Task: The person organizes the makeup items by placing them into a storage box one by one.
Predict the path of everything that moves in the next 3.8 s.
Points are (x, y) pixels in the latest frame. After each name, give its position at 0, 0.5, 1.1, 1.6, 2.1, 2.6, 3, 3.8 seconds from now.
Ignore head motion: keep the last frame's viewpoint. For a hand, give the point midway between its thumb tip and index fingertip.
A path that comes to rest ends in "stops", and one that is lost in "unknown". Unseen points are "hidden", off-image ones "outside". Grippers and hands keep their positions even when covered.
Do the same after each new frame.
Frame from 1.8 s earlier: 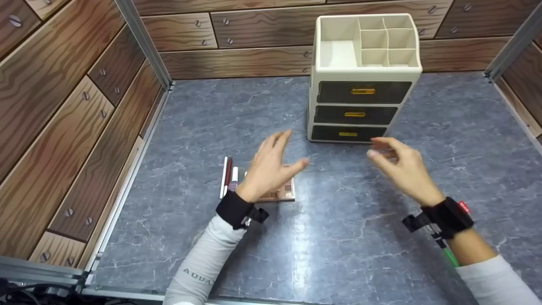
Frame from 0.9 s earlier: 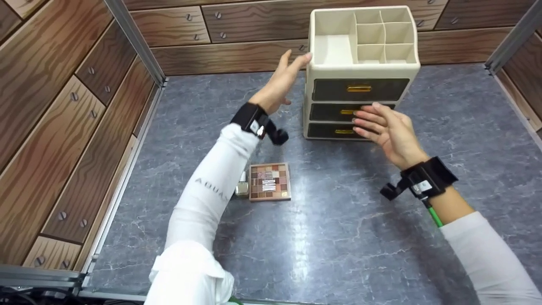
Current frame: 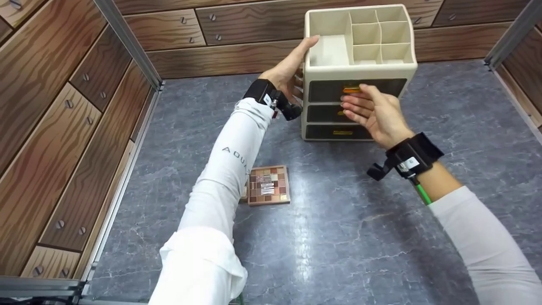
smoky transparent drawer with gold handle: (356, 89) (355, 91) (358, 96) (358, 103) (359, 109) stops
right hand: (361, 95) (359, 98) (362, 111) (362, 124) (366, 135) (364, 143) (358, 141) (358, 142)

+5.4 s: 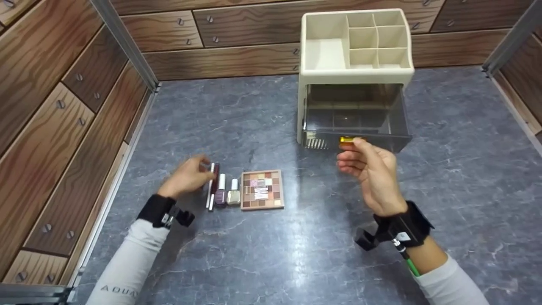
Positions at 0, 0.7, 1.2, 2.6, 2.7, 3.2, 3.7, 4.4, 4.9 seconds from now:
white makeup pencil: (210, 186) (208, 185) (210, 185) (216, 150) (221, 147) (267, 128) (300, 111) (336, 109) (357, 117)
left hand: (224, 173) (219, 185) (219, 186) (226, 147) (232, 142) (278, 126) (309, 112) (344, 110) (367, 115)

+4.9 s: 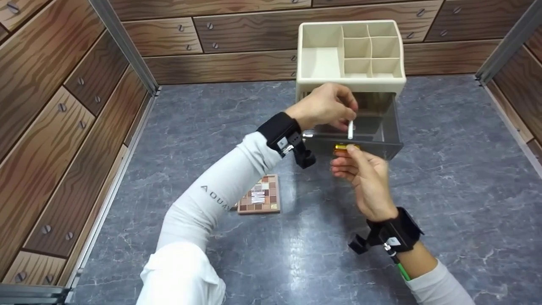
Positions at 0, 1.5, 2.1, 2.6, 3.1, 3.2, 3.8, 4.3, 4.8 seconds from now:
dark red lip pencil with silver end: (211, 192) (211, 192) (211, 192) (211, 192) (211, 192) (213, 189) (210, 188) (212, 179) (222, 155)
left hand: (361, 122) (354, 115) (279, 118) (237, 149) (220, 182) (220, 185) (221, 189) (221, 180) (231, 154)

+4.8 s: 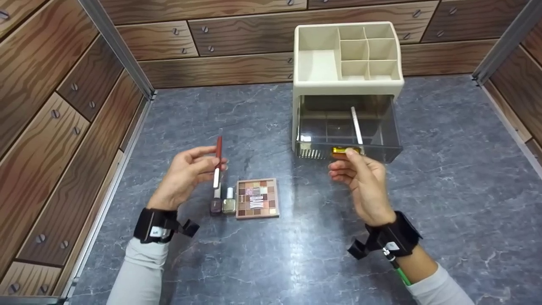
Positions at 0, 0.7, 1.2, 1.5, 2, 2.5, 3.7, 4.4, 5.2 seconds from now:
dark red lip pencil with silver end: (218, 162) (264, 136) (297, 127) (314, 123) (335, 123) (339, 125) (329, 121) stops
left hand: (228, 159) (272, 134) (304, 126) (320, 122) (338, 122) (342, 124) (343, 119) (303, 45) (310, 68)

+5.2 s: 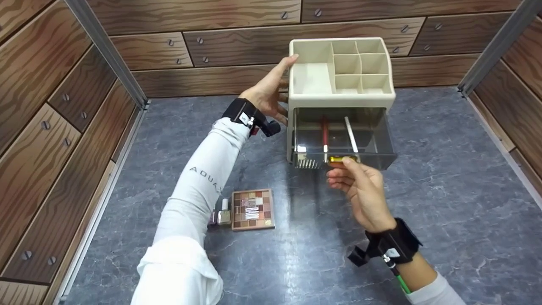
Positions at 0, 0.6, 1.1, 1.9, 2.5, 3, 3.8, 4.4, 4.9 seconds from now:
smoky transparent drawer with gold handle: (344, 138) (341, 131) (338, 124) (336, 118) stops
smoky transparent drawer with gold handle: hidden hidden hidden (330, 139) (332, 139) (332, 144) (335, 154) (338, 160) (335, 162)
right hand: (344, 166) (344, 149) (341, 132) (330, 140) (336, 142) (336, 147) (338, 171) (342, 185) (340, 188)

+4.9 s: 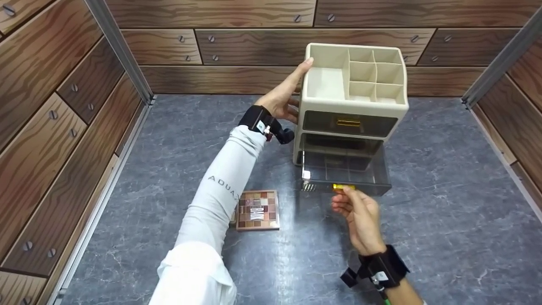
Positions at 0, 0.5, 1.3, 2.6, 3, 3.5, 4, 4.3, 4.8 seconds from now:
purple nail polish bottle with white cap: hidden hidden (217, 210) (216, 211) (221, 198) (260, 170) (297, 160) (325, 160) (341, 155)
left hand: (316, 85) (315, 84) (281, 120) (231, 213) (236, 200) (270, 173) (308, 164) (333, 164) (350, 161)

